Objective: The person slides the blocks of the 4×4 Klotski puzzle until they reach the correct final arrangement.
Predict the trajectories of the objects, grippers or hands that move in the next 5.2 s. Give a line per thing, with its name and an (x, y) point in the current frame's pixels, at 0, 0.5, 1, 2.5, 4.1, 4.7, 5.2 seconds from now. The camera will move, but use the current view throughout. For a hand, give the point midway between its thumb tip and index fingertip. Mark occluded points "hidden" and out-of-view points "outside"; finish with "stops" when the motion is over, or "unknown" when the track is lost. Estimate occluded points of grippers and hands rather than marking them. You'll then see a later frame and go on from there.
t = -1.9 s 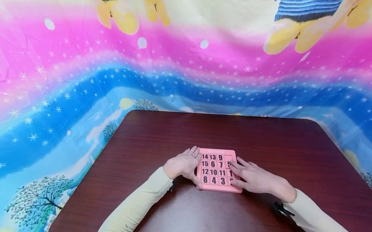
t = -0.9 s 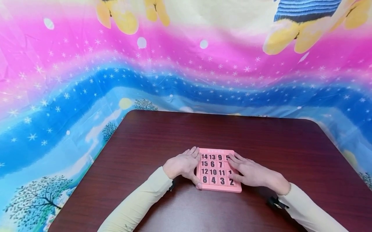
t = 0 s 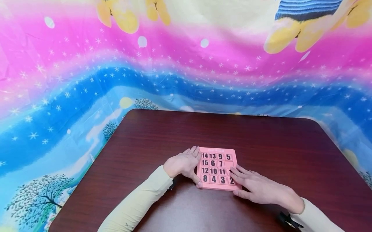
pink number 2 tile: (231, 181) (231, 181) (231, 181) (232, 181) (231, 174) stops
right hand: (233, 184) (233, 182) (232, 176) (236, 198) (235, 190) (232, 191) (228, 195)

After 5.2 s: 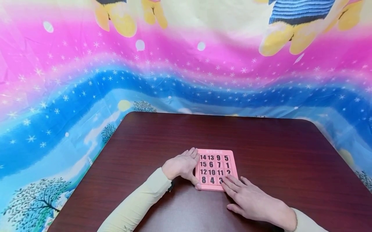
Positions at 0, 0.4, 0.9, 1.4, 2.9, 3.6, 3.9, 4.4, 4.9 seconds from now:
pink number 3 tile: (221, 181) (224, 181) (228, 182) (230, 182) hidden hidden hidden hidden hidden
pink number 4 tile: (212, 180) (212, 180) (212, 180) (212, 180) (213, 181) (220, 181) (221, 181) hidden hidden
right hand: (226, 196) (228, 196) (232, 195) (232, 194) (217, 196) (225, 197) (223, 197) (214, 197) (209, 194)

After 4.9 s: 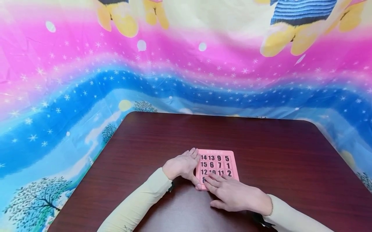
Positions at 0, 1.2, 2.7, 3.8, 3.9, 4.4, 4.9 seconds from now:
pink number 8 tile: (205, 180) (212, 181) hidden hidden hidden hidden hidden
pink number 12 tile: (204, 172) (204, 172) (204, 176) (204, 180) stops
right hand: (209, 194) (217, 193) (208, 188) (207, 195) (207, 192) (207, 177) (207, 175)

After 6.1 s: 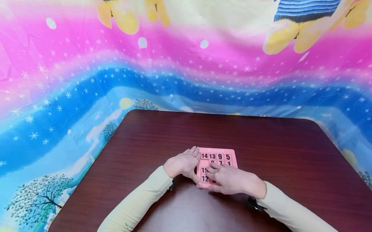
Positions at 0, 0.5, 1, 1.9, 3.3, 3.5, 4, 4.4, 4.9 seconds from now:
pink number 14 tile: (205, 155) (204, 156) (204, 156) (205, 162) stops
pink number 13 tile: (212, 156) (212, 156) (212, 156) (212, 156) (212, 156) (211, 156) (206, 156) stops
right hand: (208, 181) (207, 168) (207, 165) (207, 171) (214, 168) (213, 167) (209, 167) (207, 167) (215, 167)

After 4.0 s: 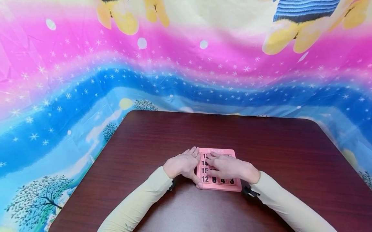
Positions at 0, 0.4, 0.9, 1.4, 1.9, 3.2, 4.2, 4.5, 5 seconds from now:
pink number 9 tile: hidden hidden hidden (220, 157) (220, 157) (213, 156) stops
right hand: (208, 167) (207, 167) (215, 167) (223, 167) (223, 167) (216, 167) (232, 167) (232, 167) (228, 167)

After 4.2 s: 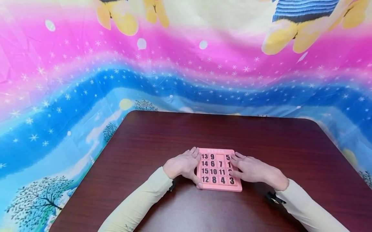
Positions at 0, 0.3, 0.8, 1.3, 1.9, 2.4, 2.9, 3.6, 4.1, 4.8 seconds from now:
pink number 5 tile: (228, 157) (228, 157) (225, 158) (221, 157) stops
right hand: (232, 167) (232, 167) (228, 167) (224, 166) (225, 170) (229, 173) (229, 171) (230, 170) (229, 169) (233, 176)

